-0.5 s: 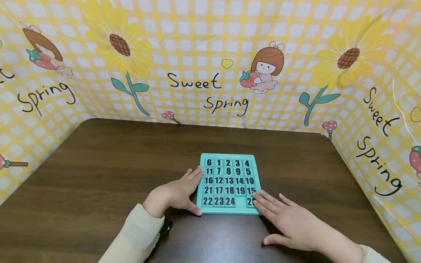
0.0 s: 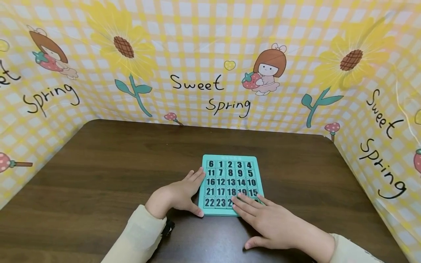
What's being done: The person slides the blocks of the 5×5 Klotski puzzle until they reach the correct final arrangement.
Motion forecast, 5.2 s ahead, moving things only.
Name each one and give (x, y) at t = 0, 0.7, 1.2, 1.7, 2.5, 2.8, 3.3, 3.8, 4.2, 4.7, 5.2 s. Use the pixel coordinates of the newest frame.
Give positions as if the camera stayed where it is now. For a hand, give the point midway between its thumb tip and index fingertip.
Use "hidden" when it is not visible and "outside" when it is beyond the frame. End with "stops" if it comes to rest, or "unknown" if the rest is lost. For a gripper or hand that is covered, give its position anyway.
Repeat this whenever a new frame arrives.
teal number tile 24: (232, 203) (243, 204) hidden hidden hidden hidden hidden hidden hidden hidden hidden
teal number tile 23: (221, 203) (221, 203) (221, 203) (221, 203) (232, 203) hidden hidden hidden hidden hidden hidden
teal number tile 22: (210, 202) (210, 202) (210, 202) (210, 202) (210, 202) (210, 202) (211, 203) (217, 203) (221, 203) stops
teal number tile 21: (210, 191) (210, 191) (210, 191) (210, 191) (210, 191) (210, 191) (210, 191) (210, 191) (210, 191) (210, 191) (210, 202)
right hand: (231, 222) (241, 223) (224, 221) (217, 221) (228, 221) unknown

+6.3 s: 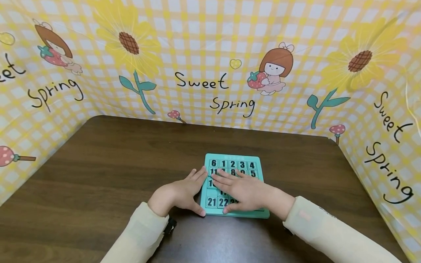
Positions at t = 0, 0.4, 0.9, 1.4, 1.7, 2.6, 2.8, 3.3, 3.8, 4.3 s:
teal number tile 11: (213, 172) (213, 172) (213, 173) (213, 178) (213, 181) stops
teal number tile 6: (214, 164) (214, 164) (214, 164) (214, 164) (214, 164) (214, 165) (214, 166) (214, 169) stops
right hand: (210, 195) (210, 200) (210, 187) (209, 195) (209, 191) unknown

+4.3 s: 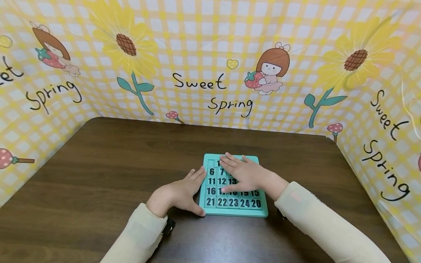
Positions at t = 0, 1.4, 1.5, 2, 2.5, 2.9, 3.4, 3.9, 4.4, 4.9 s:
teal number tile 4: hidden hidden hidden hidden hidden hidden hidden (250, 165) (247, 164) (241, 164)

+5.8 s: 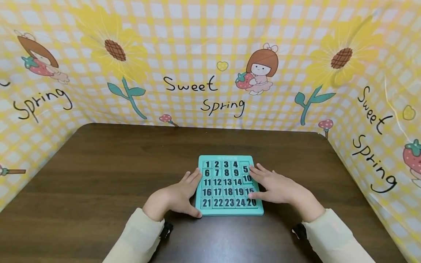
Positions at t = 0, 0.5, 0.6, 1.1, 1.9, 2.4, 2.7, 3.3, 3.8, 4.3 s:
teal number tile 15: (250, 191) (250, 191) (250, 191) (250, 191) (250, 191) (250, 191) (250, 192) (248, 185) stops

